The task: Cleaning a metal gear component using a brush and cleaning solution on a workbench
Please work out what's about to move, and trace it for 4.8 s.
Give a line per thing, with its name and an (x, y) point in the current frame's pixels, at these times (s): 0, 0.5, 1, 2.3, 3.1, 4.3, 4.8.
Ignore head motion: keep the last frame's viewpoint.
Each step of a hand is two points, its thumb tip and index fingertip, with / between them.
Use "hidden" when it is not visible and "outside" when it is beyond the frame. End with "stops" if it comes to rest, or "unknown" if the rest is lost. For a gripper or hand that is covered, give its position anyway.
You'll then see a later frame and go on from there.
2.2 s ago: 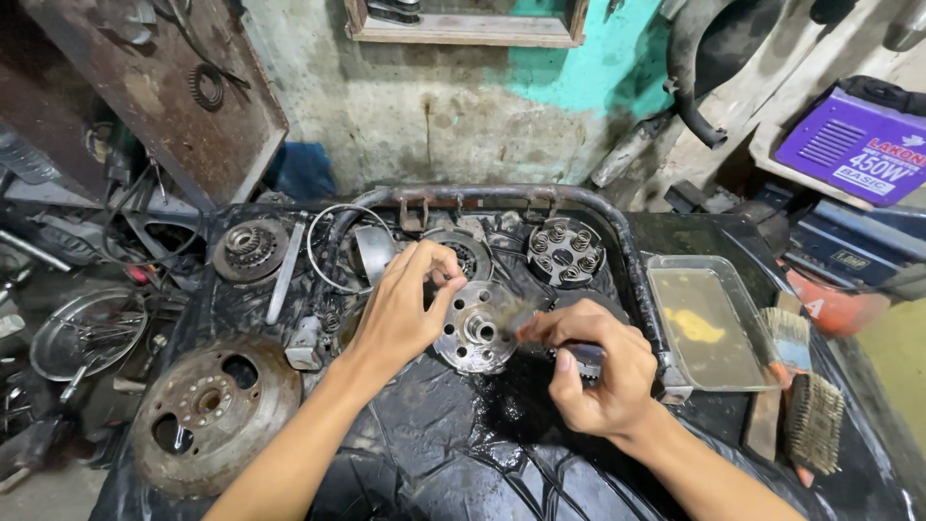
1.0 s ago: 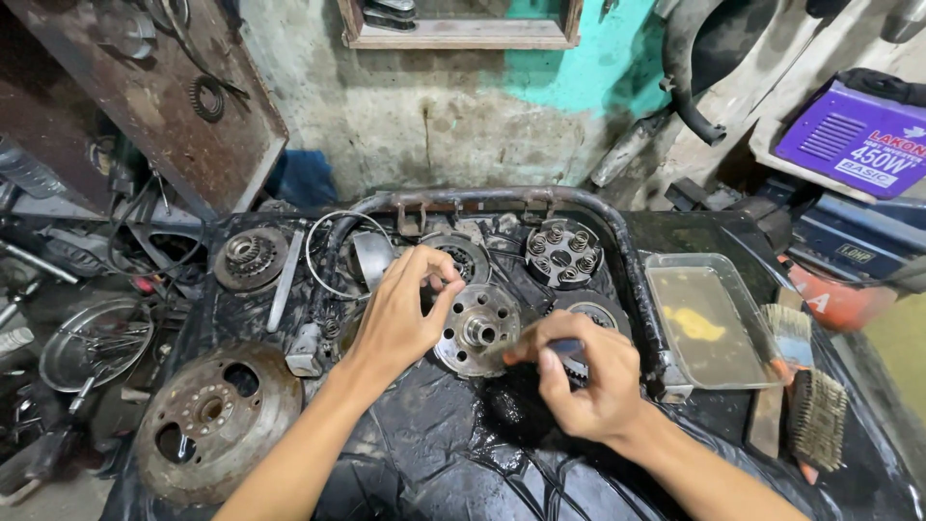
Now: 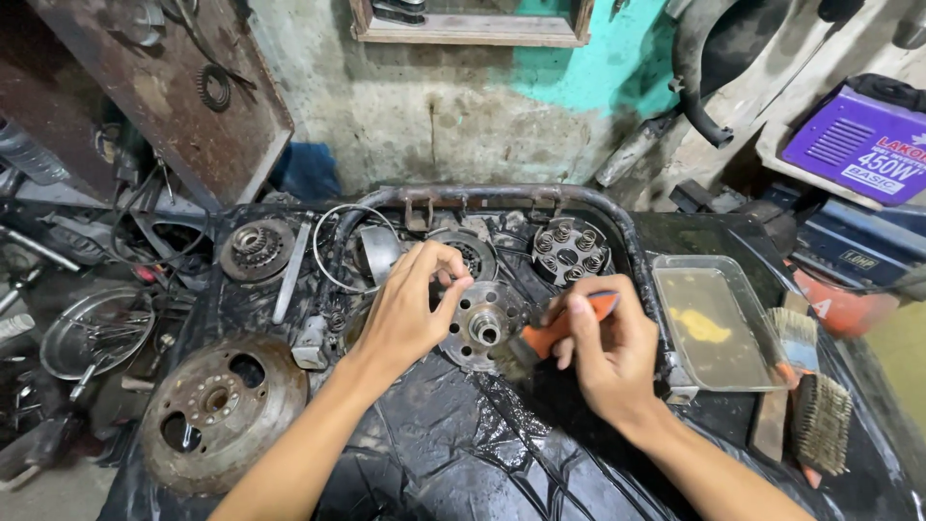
orange-handled paintbrush: (551, 334) (567, 320) (563, 320) (560, 318) (542, 331) (536, 314) (544, 306)
right hand: (579, 299)/(567, 302) (605, 275)/(590, 280) (599, 273)/(586, 277) (605, 272)/(588, 278) (570, 294)/(558, 298) (557, 334)/(561, 322) (571, 330)/(575, 324)

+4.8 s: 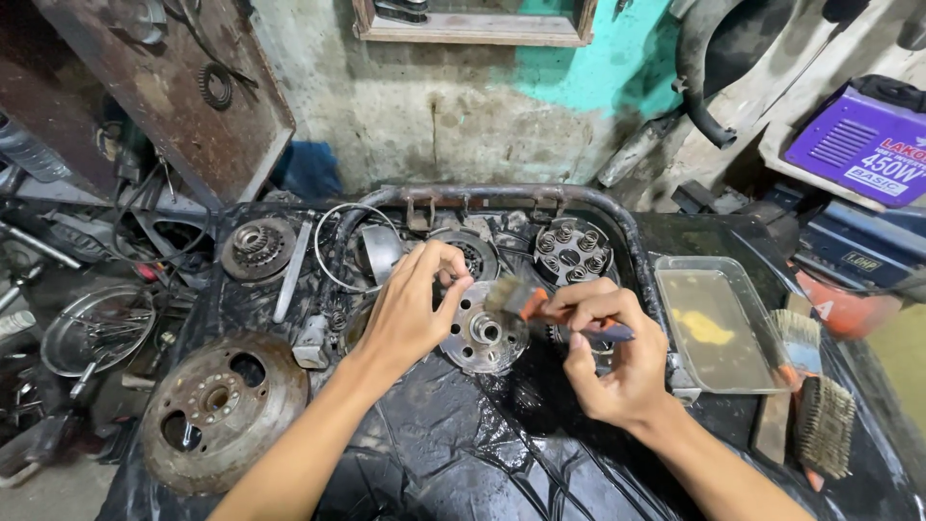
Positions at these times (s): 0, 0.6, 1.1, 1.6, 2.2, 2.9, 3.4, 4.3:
orange-handled paintbrush: (547, 308) (548, 333) (548, 325) (546, 336) (545, 338) (540, 353) (544, 340) (544, 337)
right hand: (574, 332)/(578, 326) (563, 344)/(570, 338) (570, 333)/(580, 326) (559, 342)/(568, 333) (562, 343)/(572, 335) (552, 352)/(557, 348) (559, 342)/(563, 336) (562, 335)/(565, 338)

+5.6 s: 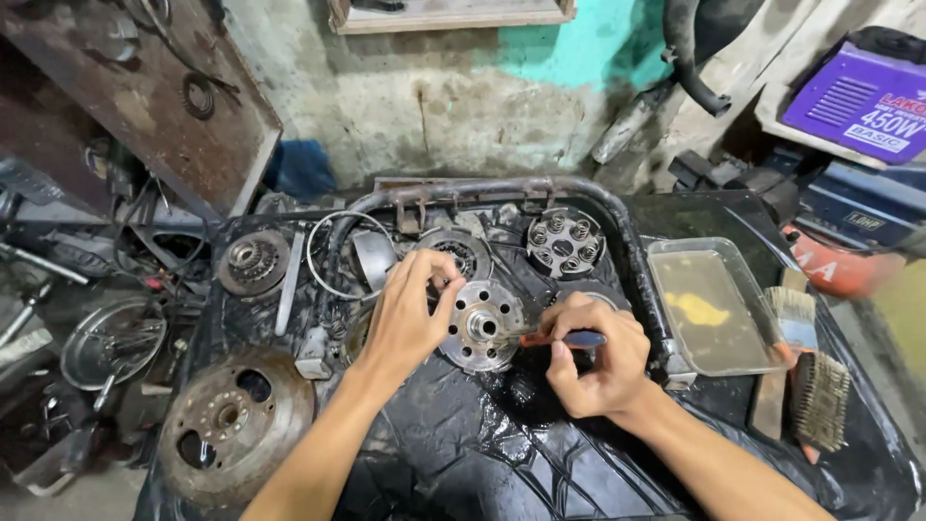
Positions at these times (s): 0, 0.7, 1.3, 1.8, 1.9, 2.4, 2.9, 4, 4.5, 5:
orange-handled paintbrush: (541, 339) (531, 343) (528, 370) (513, 372) (513, 376) (511, 383) (499, 383) (503, 361) (521, 354) (508, 369)
right hand: (552, 337)/(555, 340) (555, 358)/(559, 348) (541, 376)/(542, 372) (527, 383)/(532, 374) (527, 385)/(531, 381) (524, 390)/(525, 386) (514, 394)/(518, 389) (522, 360)/(529, 351) (539, 348)/(549, 340) (521, 379)/(525, 368)

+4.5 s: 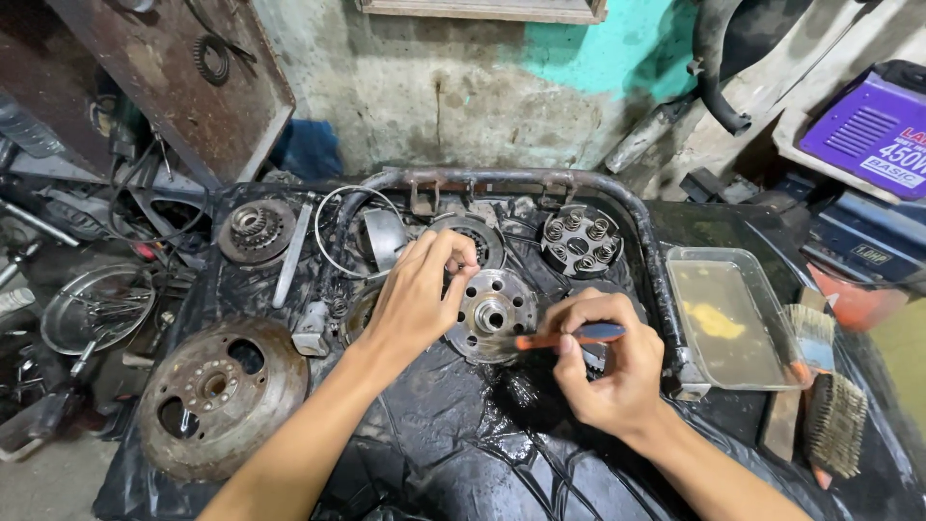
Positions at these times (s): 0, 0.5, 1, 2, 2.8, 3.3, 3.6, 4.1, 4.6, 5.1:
orange-handled paintbrush: (540, 342) (523, 357) (501, 371) (503, 363) (508, 363) (505, 358) (502, 362) (503, 357) (508, 351) (515, 349)
right hand: (561, 336)/(571, 330) (537, 368)/(542, 358) (515, 400)/(500, 388) (515, 387)/(499, 365) (526, 380)/(511, 365) (524, 383)/(514, 369) (526, 385)/(518, 368) (524, 380)/(519, 368) (529, 372)/(525, 364) (543, 371)/(535, 357)

